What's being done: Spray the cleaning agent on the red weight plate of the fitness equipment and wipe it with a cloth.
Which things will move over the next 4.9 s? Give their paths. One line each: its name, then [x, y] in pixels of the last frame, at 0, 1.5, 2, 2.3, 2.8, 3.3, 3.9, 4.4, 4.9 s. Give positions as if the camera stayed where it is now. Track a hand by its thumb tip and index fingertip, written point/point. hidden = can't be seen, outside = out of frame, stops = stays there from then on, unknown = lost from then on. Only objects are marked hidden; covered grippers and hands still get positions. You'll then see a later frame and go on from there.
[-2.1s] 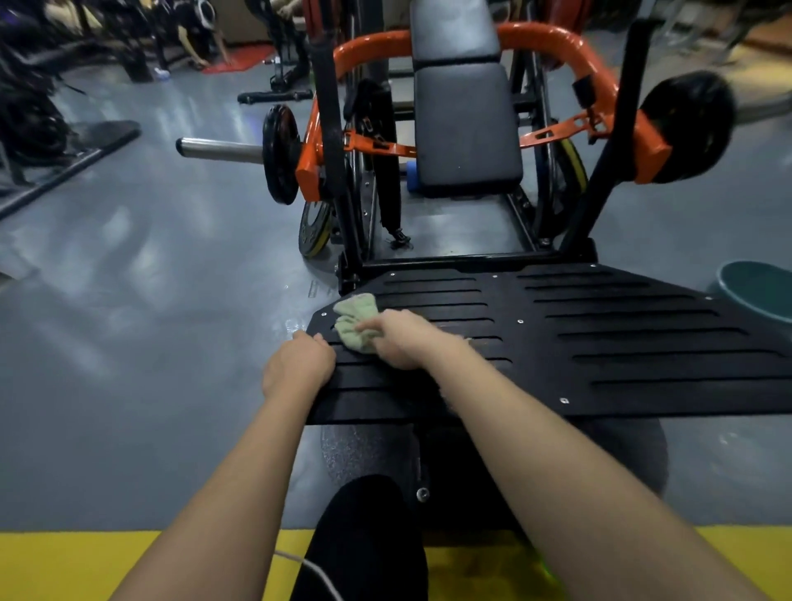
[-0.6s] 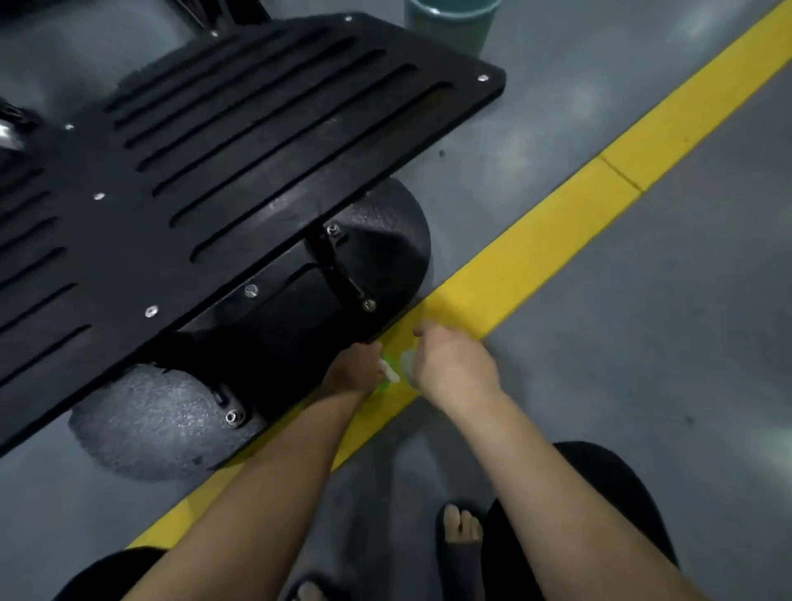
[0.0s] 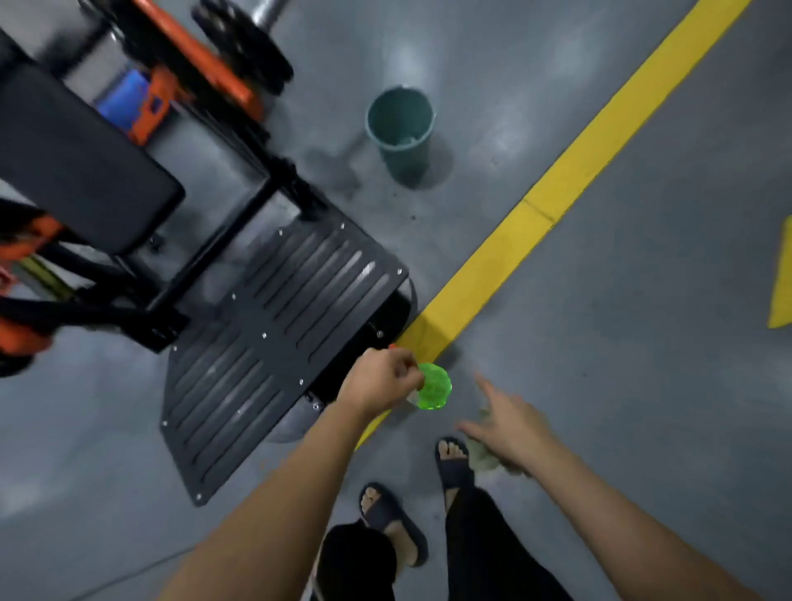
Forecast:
light green cloth: [483, 455] outside outside outside outside outside outside outside outside
green spray bottle: [427, 384] outside outside outside outside outside outside outside outside
left hand: [417, 377]/[412, 381] outside outside outside outside outside outside outside outside
right hand: [453, 424]/[474, 371] outside outside outside outside outside outside outside outside

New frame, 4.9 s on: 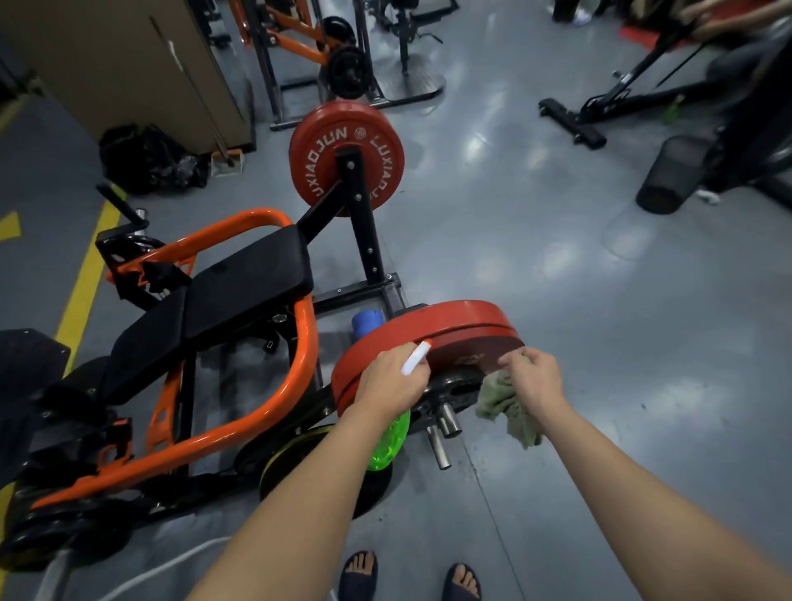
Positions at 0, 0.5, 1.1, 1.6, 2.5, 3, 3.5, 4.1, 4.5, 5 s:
light green cloth: [505, 403] [497, 384] [289, 343] [294, 316] [331, 282] [338, 283] [317, 296] [335, 386] [342, 341] [339, 354]
green spray bottle: [390, 431] [408, 423] [234, 342] [260, 266] [294, 256] [283, 256] [277, 257] stops
left hand: [420, 364]/[421, 372] [434, 359]/[433, 363] [224, 297]/[212, 298] [242, 242]/[240, 244] [280, 235]/[272, 239] [268, 235]/[262, 232] [243, 245]/[222, 233] [233, 344]/[230, 335] [265, 343]/[273, 334] [265, 349]/[274, 334]
right hand: [511, 362]/[498, 367] [504, 344]/[494, 353] [280, 297]/[288, 308] [285, 305]/[300, 286] [329, 266]/[335, 256] [335, 266]/[342, 255] [321, 280]/[317, 277] [319, 420]/[323, 410] [327, 357]/[330, 355] [330, 399]/[326, 382]

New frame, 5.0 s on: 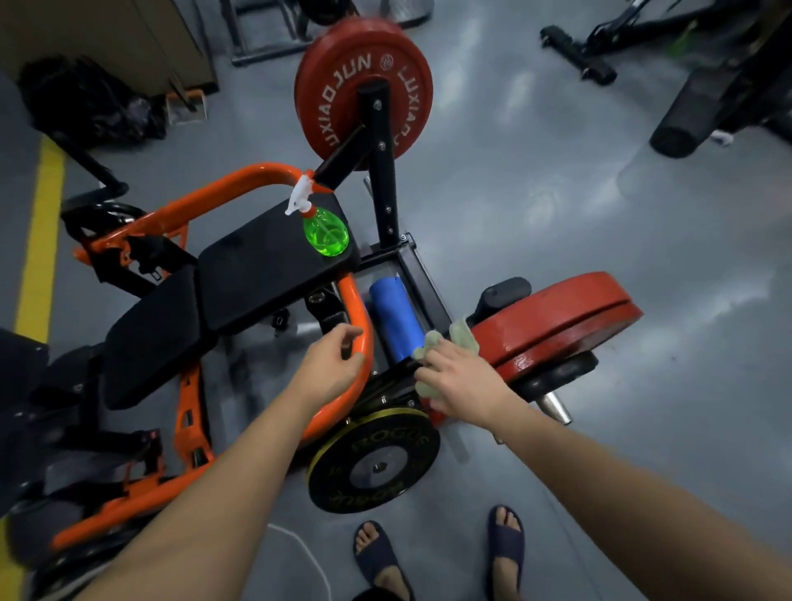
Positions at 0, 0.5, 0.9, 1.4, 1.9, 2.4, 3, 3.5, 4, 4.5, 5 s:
light green cloth: [443, 349] [524, 316] [551, 297] [591, 293] [594, 299] [595, 293] [605, 283] [571, 295] [500, 328] [551, 300] [586, 280]
pair of red weight plates: [538, 335] [538, 335] [555, 330] [541, 333] [548, 335] [549, 333] [551, 336] [565, 333] [543, 334] [567, 328] [546, 334]
left hand: [359, 351]/[362, 330] [521, 401]/[464, 318] [553, 379]/[499, 298] [542, 367]/[514, 332] [544, 365]/[513, 329] [537, 365]/[519, 339] [539, 365]/[522, 335] [521, 369]/[493, 338] [481, 401]/[433, 359] [555, 377]/[486, 283] [544, 373]/[493, 310]
right hand: [441, 405]/[432, 384] [517, 372]/[501, 350] [555, 346]/[530, 325] [599, 314]/[580, 292] [597, 321]/[572, 301] [599, 304]/[584, 285] [607, 287]/[602, 279] [548, 312]/[548, 305] [474, 367]/[460, 355] [539, 339]/[517, 326] [578, 282]/[577, 275]

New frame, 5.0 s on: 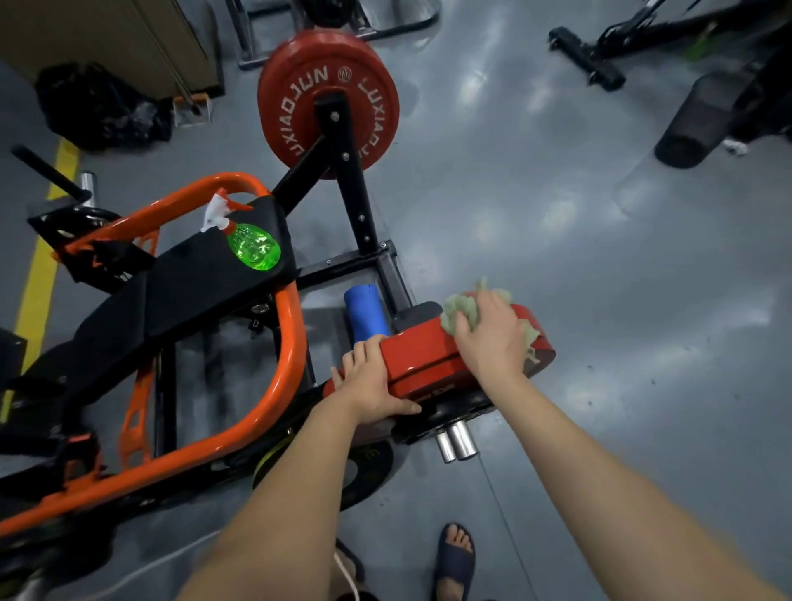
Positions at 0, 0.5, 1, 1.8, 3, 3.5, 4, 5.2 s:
light green cloth: [473, 312] [455, 329] [365, 365] [449, 325] [466, 321] [413, 354] [316, 424] [280, 316]
left hand: [421, 407]/[385, 337] [389, 422]/[358, 356] [350, 458]/[313, 387] [396, 410]/[356, 317] [410, 407]/[380, 338] [365, 449]/[320, 370] [279, 414]/[263, 379] [249, 224]/[241, 222]
right hand: [462, 314]/[467, 306] [409, 328]/[421, 327] [319, 408]/[320, 395] [453, 340]/[447, 322] [466, 332]/[463, 315] [359, 378]/[361, 370] [307, 409]/[307, 411] [267, 294]/[289, 273]

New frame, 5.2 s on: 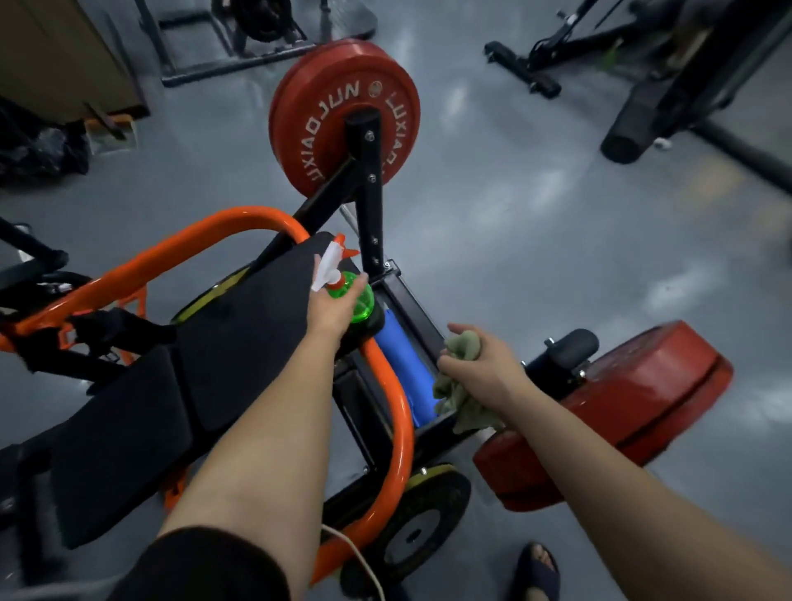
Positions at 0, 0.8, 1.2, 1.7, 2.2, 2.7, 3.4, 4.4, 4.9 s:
light green cloth: [460, 382] [663, 404] outside outside outside [678, 374] [677, 359] [714, 317] [695, 313]
green spray bottle: [350, 291] [463, 457] [660, 475] [738, 424] [715, 432] [583, 476] [502, 461] [655, 460] [686, 459]
pair of red weight plates: [606, 415] [606, 415] [606, 415] [606, 415] [606, 415] [606, 415] [606, 415] [612, 394] [621, 387]
left hand: [369, 273]/[333, 270] [505, 403]/[526, 391] [686, 416]/[704, 424] [780, 369]/[757, 342] [736, 366]/[717, 339] [570, 391]/[569, 381] [559, 398]/[531, 380] [675, 389]/[610, 372] [712, 427]/[636, 383]
right hand: [441, 358]/[448, 326] [669, 355]/[674, 353] outside outside outside [636, 403]/[638, 369] [657, 391]/[668, 357] [714, 324]/[681, 314] [701, 320]/[676, 317]

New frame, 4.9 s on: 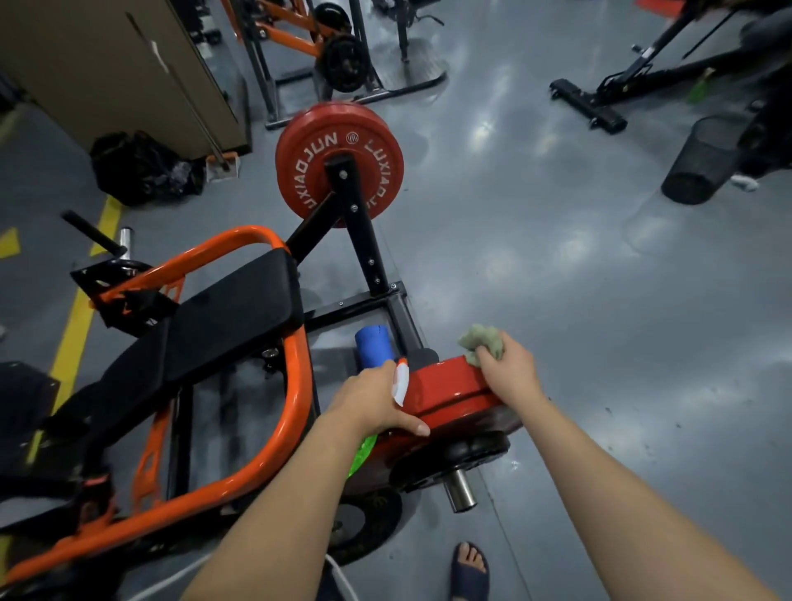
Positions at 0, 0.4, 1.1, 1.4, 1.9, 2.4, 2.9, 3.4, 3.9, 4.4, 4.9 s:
light green cloth: [483, 342] [456, 373] [450, 387] [404, 414] [451, 353] [474, 356] [455, 386] [393, 413] [406, 392] [453, 356] [487, 331]
green spray bottle: [365, 444] [355, 444] [329, 465] [295, 495] [306, 474] [329, 465] [313, 478] [297, 508] [270, 534] [318, 478] [352, 450]
left hand: [430, 435]/[393, 388] [425, 433]/[388, 390] [399, 444]/[365, 405] [346, 464]/[335, 430] [364, 426]/[336, 404] [395, 457]/[359, 407] [381, 460]/[344, 417] [345, 478]/[336, 434] [309, 478]/[278, 459] [386, 457]/[353, 411] [429, 438]/[389, 391]
right hand: [479, 348]/[474, 344] [462, 398]/[446, 366] [394, 384]/[405, 378] [341, 435]/[348, 420] [439, 360]/[453, 366] [459, 367]/[473, 362] [392, 384]/[407, 378] [325, 432]/[341, 415] [356, 405]/[355, 384] [457, 368]/[450, 355] [485, 337]/[485, 341]

